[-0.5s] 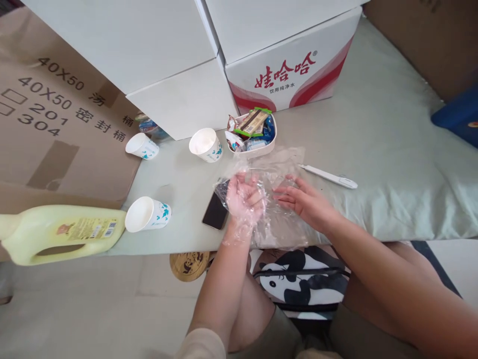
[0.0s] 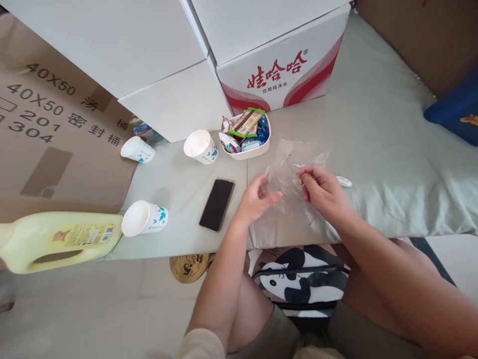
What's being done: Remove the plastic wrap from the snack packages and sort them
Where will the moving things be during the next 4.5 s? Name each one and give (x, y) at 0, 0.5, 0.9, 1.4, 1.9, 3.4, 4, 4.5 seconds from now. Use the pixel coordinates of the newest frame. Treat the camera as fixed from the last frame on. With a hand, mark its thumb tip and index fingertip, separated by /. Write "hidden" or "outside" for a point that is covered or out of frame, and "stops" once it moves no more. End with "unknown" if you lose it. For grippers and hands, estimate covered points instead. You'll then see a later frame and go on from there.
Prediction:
clear plastic wrap: (290, 189) (281, 195) (281, 191) (286, 191) (283, 197) (283, 193) (283, 200) (289, 190)
left hand: (272, 186)/(267, 176) (242, 180)/(235, 171) (234, 175)/(226, 170) (251, 193)/(246, 180) (236, 186)/(233, 192) (273, 193)/(274, 186) (272, 192)/(269, 192) (277, 199)/(270, 179)
right hand: (296, 175)/(296, 177) (316, 163)/(316, 159) (330, 162)/(338, 146) (320, 185)/(317, 173) (332, 184)/(338, 193) (298, 191)/(290, 180) (305, 191)/(303, 194) (302, 185)/(310, 158)

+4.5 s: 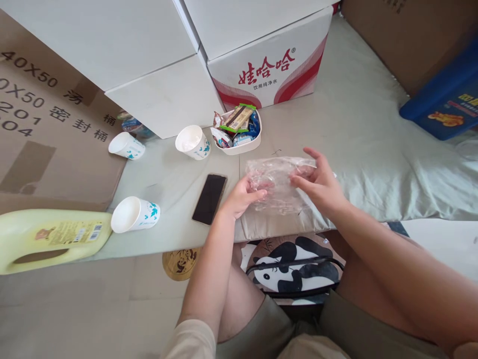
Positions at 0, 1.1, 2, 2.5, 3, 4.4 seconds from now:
clear plastic wrap: (278, 182) (285, 173) (255, 176) (185, 134) hidden hidden
left hand: (267, 191)/(260, 173) (242, 176)/(237, 169) (255, 175)/(252, 174) (186, 139)/(182, 136) (195, 138)/(198, 133) (165, 196)/(171, 204)
right hand: (289, 176)/(298, 152) (294, 175)/(300, 170) (286, 183)/(286, 183) unknown

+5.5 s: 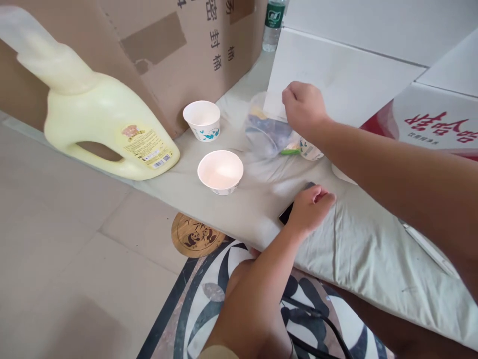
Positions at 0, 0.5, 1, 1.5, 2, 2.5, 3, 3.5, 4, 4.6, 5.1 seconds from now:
white snack tub: (344, 174) (344, 174) (344, 174) (344, 174) (371, 165) outside outside outside stops
clear plastic bowl: (270, 125) (357, 156) outside (385, 219) (385, 219) (385, 219) (385, 219) (385, 219) (385, 219) (380, 169) (386, 157)
blue snack packets: hidden (267, 183) (267, 183) (267, 183) (267, 183) (267, 183) (267, 183) (267, 183) (267, 183) (267, 183) (318, 195)
clear plastic wrap: hidden (267, 183) (267, 183) (267, 183) (267, 183) (267, 183) (267, 183) (267, 183) (267, 183) (267, 183) (318, 196)
left hand: (334, 197)/(327, 206) (341, 198)/(334, 206) (357, 200)/(350, 209) (345, 174)/(334, 181) (344, 171)/(338, 177) unknown

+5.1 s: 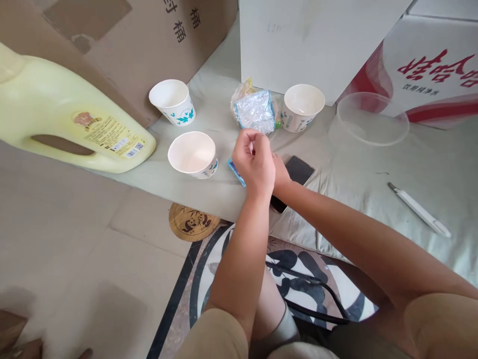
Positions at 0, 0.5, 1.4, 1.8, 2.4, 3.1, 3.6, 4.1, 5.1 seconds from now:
blue snack packets: (295, 169) (364, 178) (360, 162) (353, 178) (353, 164) (358, 191) (354, 188) (365, 207) (369, 190)
clear plastic wrap: (297, 170) (363, 178) (358, 160) (353, 177) (354, 164) (359, 190) (356, 187) (358, 191) (363, 184)
white craft knife: (420, 210) (420, 210) (421, 193) (415, 192) (410, 195) (475, 202) stops
left hand: (262, 132)/(261, 146) (295, 146)/(294, 158) (374, 175)/(354, 153) (361, 176)/(349, 157) (363, 173)/(346, 146) (362, 191)/(362, 186) (359, 195)/(364, 186) (368, 159)/(357, 167) (336, 170)/(341, 153)

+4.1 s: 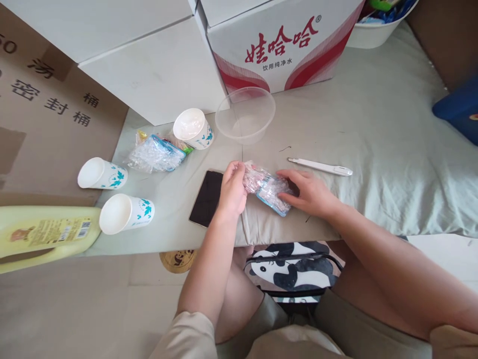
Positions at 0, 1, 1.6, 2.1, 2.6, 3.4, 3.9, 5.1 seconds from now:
blue snack packets: (274, 194) (276, 176) (273, 173) (276, 179) (280, 178) (275, 181) (280, 182) (259, 113)
clear plastic wrap: (261, 184) (265, 175) (272, 175) (272, 193) (272, 197) (265, 208) (266, 199) (262, 189)
left hand: (246, 160)/(245, 168) (238, 175)/(236, 158) (241, 173)/(244, 176) (236, 173)/(238, 174) (271, 197)/(267, 176) (252, 164)/(247, 173) (254, 165)/(251, 173) (234, 169)/(235, 174)
right hand: (281, 192)/(274, 176) (303, 170)/(298, 158) (311, 164)/(303, 169) (299, 200)/(309, 215) (299, 180)/(300, 176) (284, 189)/(281, 181) (278, 191)/(277, 171) (257, 122)/(261, 123)

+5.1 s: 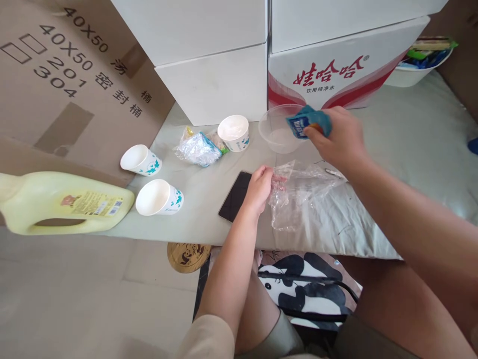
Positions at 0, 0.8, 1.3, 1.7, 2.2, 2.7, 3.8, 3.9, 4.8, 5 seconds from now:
blue snack packets: (308, 123) (282, 140) stops
clear plastic wrap: (300, 191) (300, 191) (316, 197) (325, 198) (307, 176) (324, 177) (322, 172) (324, 172) (314, 192) (313, 192)
left hand: (274, 170)/(275, 175) (287, 172)/(282, 182) (290, 175)/(285, 167) (312, 209)/(308, 194) (277, 187)/(276, 190) (279, 172)/(271, 174) (281, 172)/(271, 175) (284, 174)/(274, 177) (273, 178)/(270, 184) (270, 179)/(270, 178)
right hand: (306, 130)/(308, 132) (319, 199)/(317, 203) (324, 209)/(321, 210) (319, 211)/(314, 209) (329, 207)/(325, 207) (375, 197)/(372, 186) (376, 184)/(383, 173) (384, 179)/(390, 172) (362, 193)/(359, 175) (356, 194)/(358, 175)

